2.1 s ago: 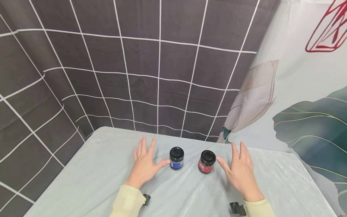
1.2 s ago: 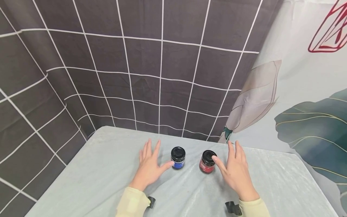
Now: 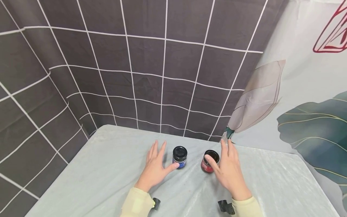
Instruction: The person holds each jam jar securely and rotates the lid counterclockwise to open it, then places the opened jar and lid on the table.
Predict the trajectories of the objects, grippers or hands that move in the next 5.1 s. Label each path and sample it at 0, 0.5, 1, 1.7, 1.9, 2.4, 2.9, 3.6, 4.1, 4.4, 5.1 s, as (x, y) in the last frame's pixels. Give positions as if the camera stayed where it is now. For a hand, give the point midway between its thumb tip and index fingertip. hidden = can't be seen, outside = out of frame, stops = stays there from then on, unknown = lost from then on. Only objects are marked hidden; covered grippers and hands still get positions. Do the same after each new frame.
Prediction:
left hand: (174, 153) (175, 154) (176, 154) (178, 155) stops
right hand: (217, 148) (212, 148) (208, 148) (199, 148) (195, 147) (189, 147) (184, 149) (182, 150) (179, 150) stops

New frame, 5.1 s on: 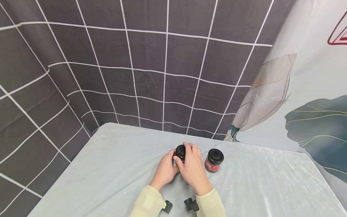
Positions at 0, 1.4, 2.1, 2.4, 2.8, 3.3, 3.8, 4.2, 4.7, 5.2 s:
glass jam jar with blue label: (178, 160) (175, 159) (173, 158) stops

